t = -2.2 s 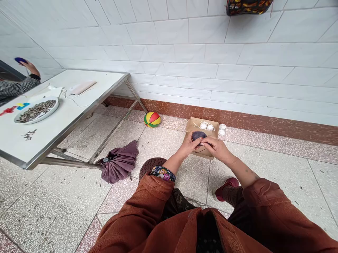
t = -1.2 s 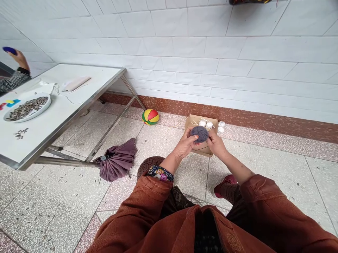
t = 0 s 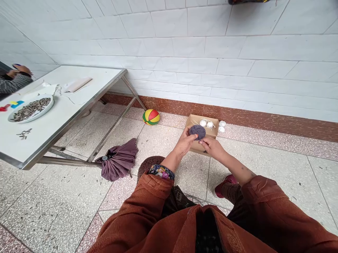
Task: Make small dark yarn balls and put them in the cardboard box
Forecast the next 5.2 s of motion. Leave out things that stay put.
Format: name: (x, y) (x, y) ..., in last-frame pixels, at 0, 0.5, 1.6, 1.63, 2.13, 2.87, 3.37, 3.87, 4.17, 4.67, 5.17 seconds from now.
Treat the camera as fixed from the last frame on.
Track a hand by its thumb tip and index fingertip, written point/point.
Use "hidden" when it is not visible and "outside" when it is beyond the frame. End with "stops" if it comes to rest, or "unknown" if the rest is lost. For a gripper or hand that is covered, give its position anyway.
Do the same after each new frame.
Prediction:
dark purple yarn ball: (197, 132) (205, 141) (200, 129) (201, 130) (199, 127) (209, 137) (202, 129) (204, 128) (204, 137) (202, 131) (203, 127)
left hand: (198, 136)/(195, 128) (203, 146)/(204, 136) (201, 133)/(200, 124) (202, 135)/(201, 126) (202, 132)/(199, 124) (209, 142)/(211, 133) (204, 131)/(202, 125) (201, 129)/(204, 124) (206, 140)/(206, 132) (205, 134)/(204, 126) (201, 128)/(204, 122)
right hand: (200, 142)/(198, 143) (208, 132)/(207, 136) (207, 128)/(207, 131) (208, 126)/(208, 129) (204, 134)/(204, 137) (215, 130)/(213, 133) (207, 137)/(207, 139) (207, 136)/(207, 139) (209, 133)/(208, 135) (206, 137)/(206, 140) (206, 139)/(206, 142)

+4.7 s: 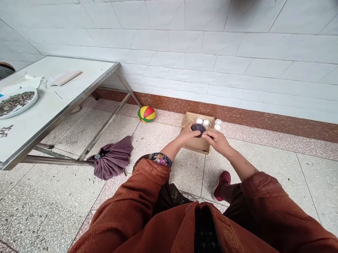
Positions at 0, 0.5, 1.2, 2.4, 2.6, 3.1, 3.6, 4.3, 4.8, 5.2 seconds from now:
dark purple yarn ball: (198, 129) (199, 125) (197, 125) (204, 133) (196, 127) (206, 141) (197, 131) (197, 129) (205, 140) (198, 130)
left hand: (201, 133)/(200, 124) (197, 126)/(200, 120) (196, 126)/(197, 120) (201, 135)/(206, 125) (198, 129)/(199, 122) (203, 143)/(210, 131) (200, 135)/(199, 127) (197, 129)/(199, 124) (202, 140)/(209, 128) (197, 130)/(200, 126)
right hand: (202, 136)/(202, 139) (201, 137)/(202, 140) (201, 137)/(201, 140) (208, 129)/(207, 132) (201, 137)/(201, 138) (206, 128)/(207, 131) (201, 139)/(201, 141) (203, 136)/(204, 138) (205, 131)/(206, 134) (205, 135)/(206, 138)

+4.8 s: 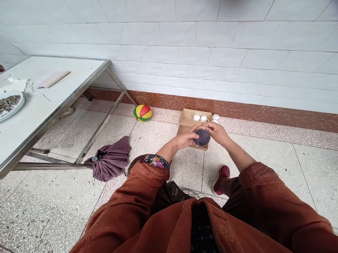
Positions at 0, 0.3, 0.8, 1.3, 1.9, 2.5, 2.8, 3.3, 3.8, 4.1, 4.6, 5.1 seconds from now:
dark purple yarn ball: (202, 137) (195, 127) (203, 139) (195, 131) (199, 132) (199, 136) (202, 135) (199, 137) (197, 128) (196, 134) (200, 132) (190, 129)
left hand: (199, 138)/(205, 124) (194, 127)/(197, 122) (202, 141)/(206, 124) (199, 138)/(196, 123) (197, 135)/(202, 125) (202, 141)/(198, 125) (201, 140)/(205, 124) (202, 142)/(198, 126) (195, 130)/(199, 123) (200, 138)/(197, 126) (198, 135)/(202, 122) (194, 127)/(191, 124)

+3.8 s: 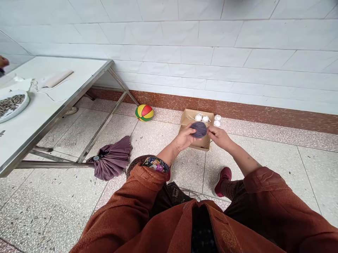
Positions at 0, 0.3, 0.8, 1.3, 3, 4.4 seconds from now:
dark purple yarn ball: (199, 129) (198, 135) (202, 134) (192, 130) (202, 140) hidden
left hand: (197, 131)/(201, 124) (201, 139)/(199, 127) (199, 136)/(204, 124) (195, 128)/(193, 125) (203, 145)/(203, 126) unknown
right hand: (206, 133)/(206, 136) (203, 134)/(204, 137) (208, 127)/(210, 130) stops

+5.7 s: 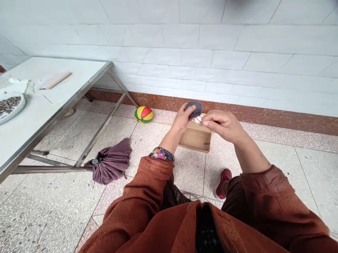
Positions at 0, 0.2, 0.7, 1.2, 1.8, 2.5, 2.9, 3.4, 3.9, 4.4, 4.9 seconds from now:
dark purple yarn ball: (194, 109) (195, 115) (205, 122) (198, 106) (209, 122) (198, 108) (209, 124) (205, 113) (201, 117) (205, 124) (203, 128)
small dark yarn bundle: (206, 145) (202, 143) (207, 139) (211, 136) (208, 142) (211, 136) (215, 134) (219, 131) (217, 126) (214, 121) (204, 142)
left hand: (196, 104)/(194, 102) (199, 114)/(196, 108) (199, 120)/(210, 105) (196, 104)/(197, 101) (208, 115)/(213, 107) (203, 109)/(199, 104) (210, 125)/(212, 121) (205, 115)/(208, 109) (205, 123)/(201, 111) (210, 131)/(206, 117) (205, 130)/(208, 116)
right hand: (203, 123)/(201, 128) (208, 114)/(206, 119) (216, 102)/(216, 107) (208, 113)/(208, 118) (213, 109)/(212, 113) (213, 113)/(212, 118) (213, 110)/(213, 115) (213, 119)/(213, 123) (210, 121)/(211, 124) (207, 125)/(206, 122) (215, 114)/(213, 118)

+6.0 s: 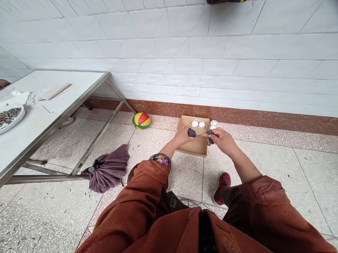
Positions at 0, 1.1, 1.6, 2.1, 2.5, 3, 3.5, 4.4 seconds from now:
dark purple yarn ball: (192, 133) (200, 147) stops
small dark yarn bundle: (210, 136) (206, 163) (205, 176) (204, 192) (210, 203) (204, 207) (199, 201) (204, 207)
left hand: (195, 139)/(192, 129) (204, 172)/(204, 167) (199, 188)/(197, 192) (203, 199)/(203, 196) (200, 201)/(201, 196) (202, 210)/(197, 201) (190, 196)/(199, 191) (205, 211)/(202, 203)
right hand: (206, 135)/(208, 139) (201, 164)/(197, 159) (196, 190)/(190, 177) (204, 193)/(205, 190) (218, 210)/(210, 205) (208, 218)/(206, 214) (201, 217)/(204, 204) (207, 211)/(207, 204)

